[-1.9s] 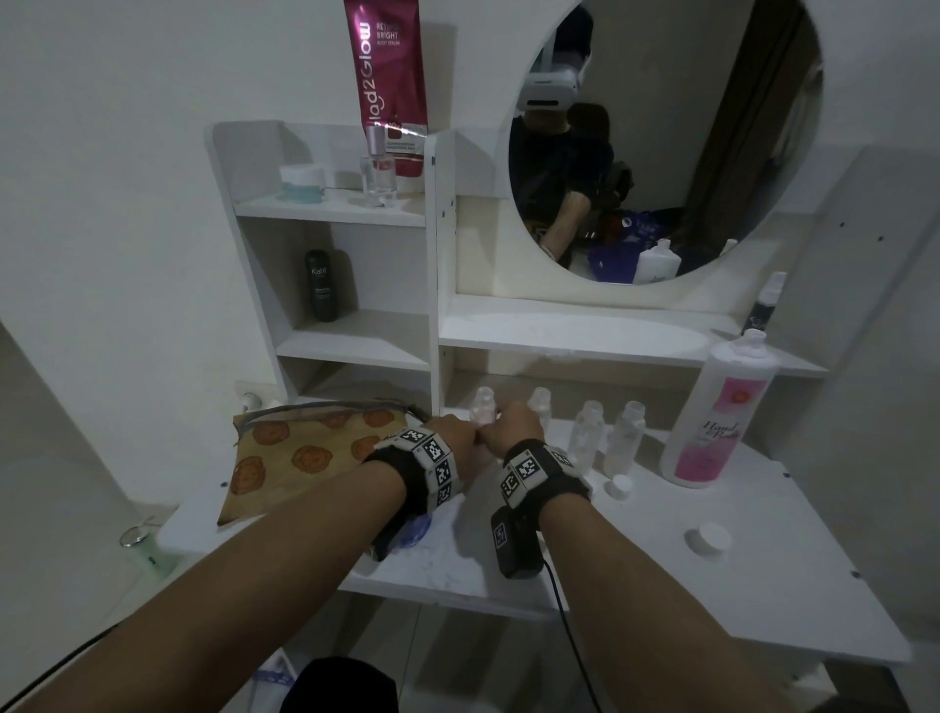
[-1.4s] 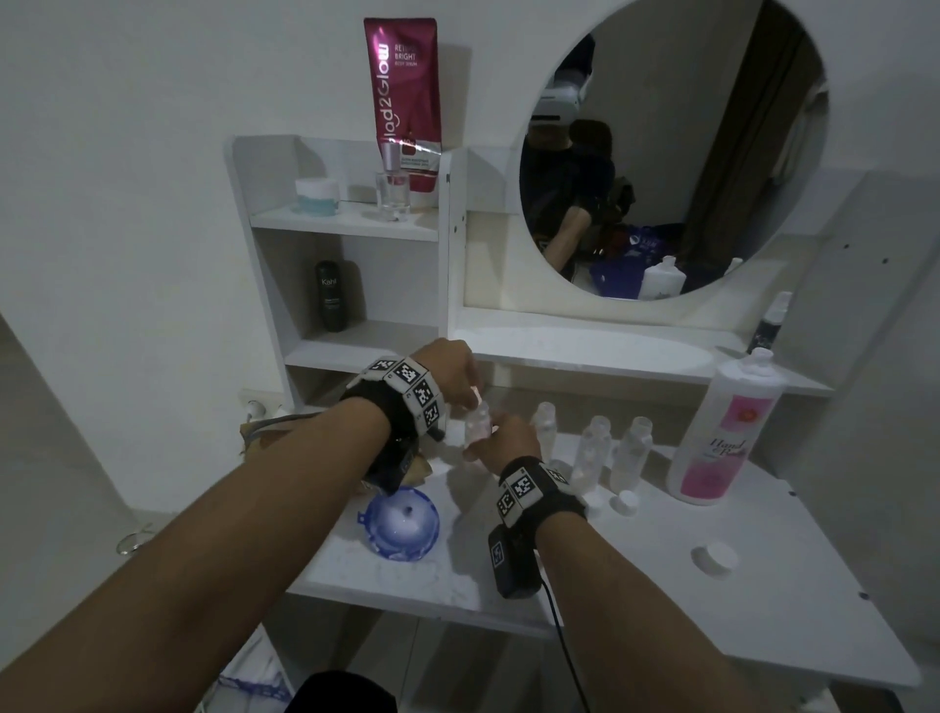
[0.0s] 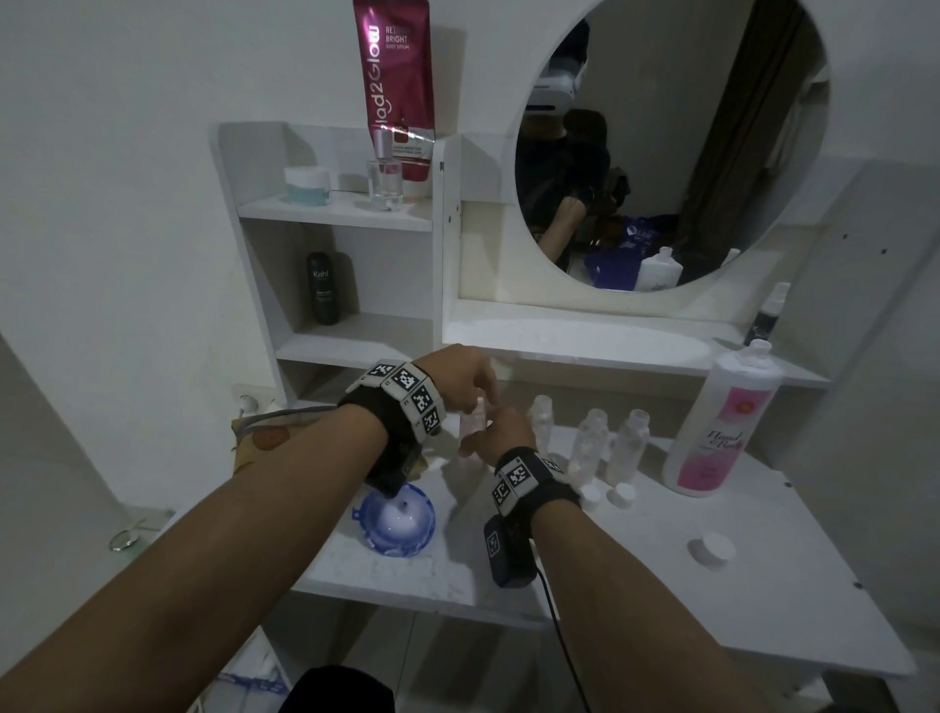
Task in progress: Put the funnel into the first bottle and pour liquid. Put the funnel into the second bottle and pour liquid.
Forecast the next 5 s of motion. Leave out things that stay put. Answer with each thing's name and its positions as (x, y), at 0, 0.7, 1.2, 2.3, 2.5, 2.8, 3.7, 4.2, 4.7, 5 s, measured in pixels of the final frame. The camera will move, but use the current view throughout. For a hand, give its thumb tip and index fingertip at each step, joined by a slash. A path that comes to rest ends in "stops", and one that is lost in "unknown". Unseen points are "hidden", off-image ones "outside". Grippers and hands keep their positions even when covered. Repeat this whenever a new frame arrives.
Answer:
blue plastic funnel: (397, 520) (397, 520) (397, 520) (397, 520) (397, 520) (396, 527) (453, 474) (548, 366) (548, 377) (546, 386)
left hand: (476, 407)/(494, 398) (491, 399)/(489, 385) (480, 405)/(487, 391) (482, 404)/(464, 403) (425, 420)/(438, 420) (377, 524)/(385, 495) (417, 479)/(414, 488) (494, 363)/(502, 372) (501, 373)/(511, 382) (502, 383)/(508, 389)
right hand: (463, 444)/(475, 429) (462, 448)/(476, 430) (467, 445)/(476, 441) (481, 437)/(492, 415) (537, 418)/(551, 398) (527, 437)/(551, 402) (520, 435)/(532, 425) (524, 438)/(534, 432) (527, 437)/(538, 422) (523, 437)/(535, 418)

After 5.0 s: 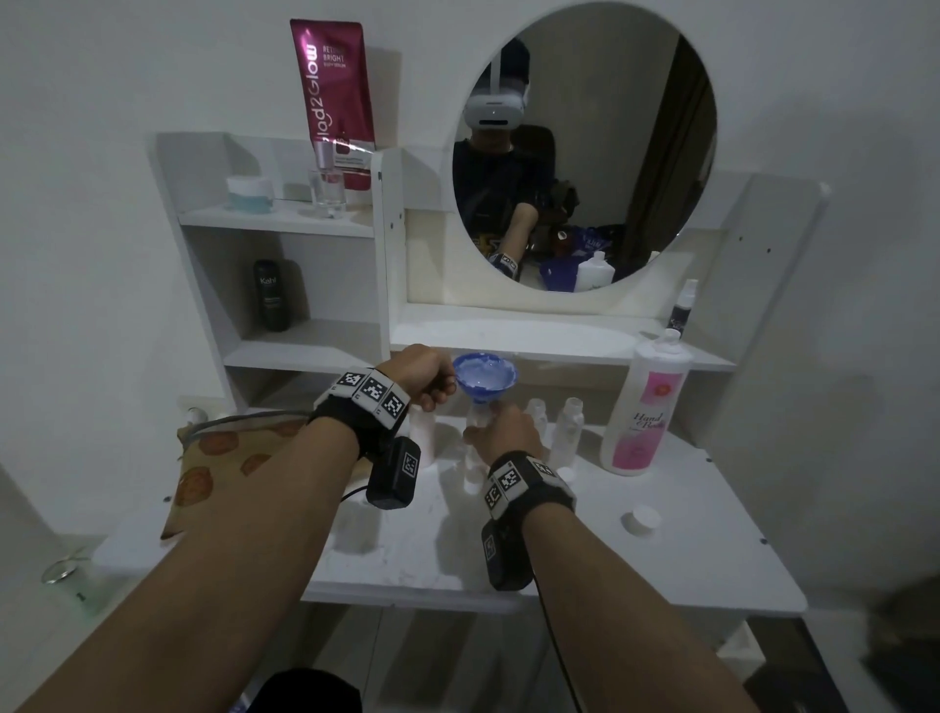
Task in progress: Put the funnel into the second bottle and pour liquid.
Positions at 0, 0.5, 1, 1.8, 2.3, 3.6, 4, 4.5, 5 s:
large white bottle with pink label: (645, 404) (645, 404) (645, 404) (612, 336) (591, 302) (565, 277) (565, 283) (568, 282) (572, 284)
right hand: (469, 428)/(481, 411) (586, 369)/(593, 347) (618, 428)/(653, 398) (608, 361)/(593, 320) (594, 318)/(561, 293) (575, 300)/(539, 283) stops

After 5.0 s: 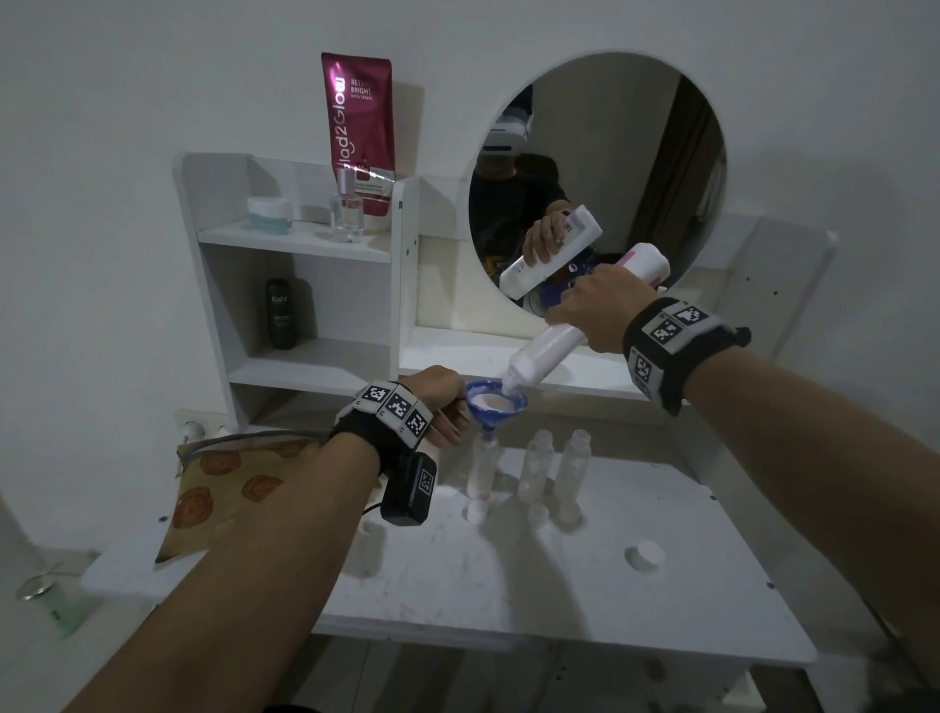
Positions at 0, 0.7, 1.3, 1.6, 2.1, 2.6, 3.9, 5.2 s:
large white bottle with pink label: (586, 319) (593, 329) (603, 377) (595, 379) (661, 419) (668, 448) stops
right hand: (589, 338)/(551, 318) (594, 345)/(562, 326) (598, 397)/(579, 365) (594, 412)/(590, 372) (648, 444)/(652, 417) (685, 471)/(680, 462) (466, 459)/(490, 440) (469, 462)/(487, 442)

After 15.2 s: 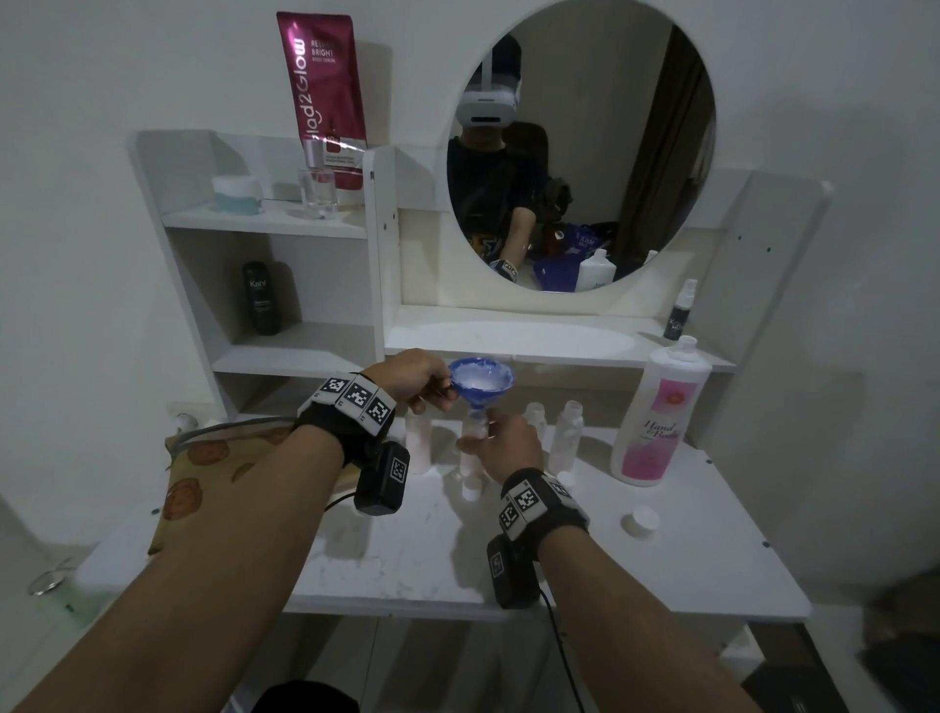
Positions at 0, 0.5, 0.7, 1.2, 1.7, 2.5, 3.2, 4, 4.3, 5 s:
blue plastic funnel: (480, 379) (477, 369) (476, 368) (476, 361) (478, 367) (475, 368) (380, 525) (373, 512) stops
small white bottle cap: (470, 492) (470, 492) (470, 492) (470, 492) (470, 492) (470, 492) hidden hidden hidden (475, 397)
left hand: (443, 376)/(448, 386) (437, 370)/(444, 379) (437, 368)/(445, 378) (434, 359)/(437, 367) (439, 363)/(442, 373) (435, 369)/(439, 380) (349, 506)/(352, 514) (481, 518)/(469, 489) (487, 508)/(478, 472) (483, 405)/(480, 391)

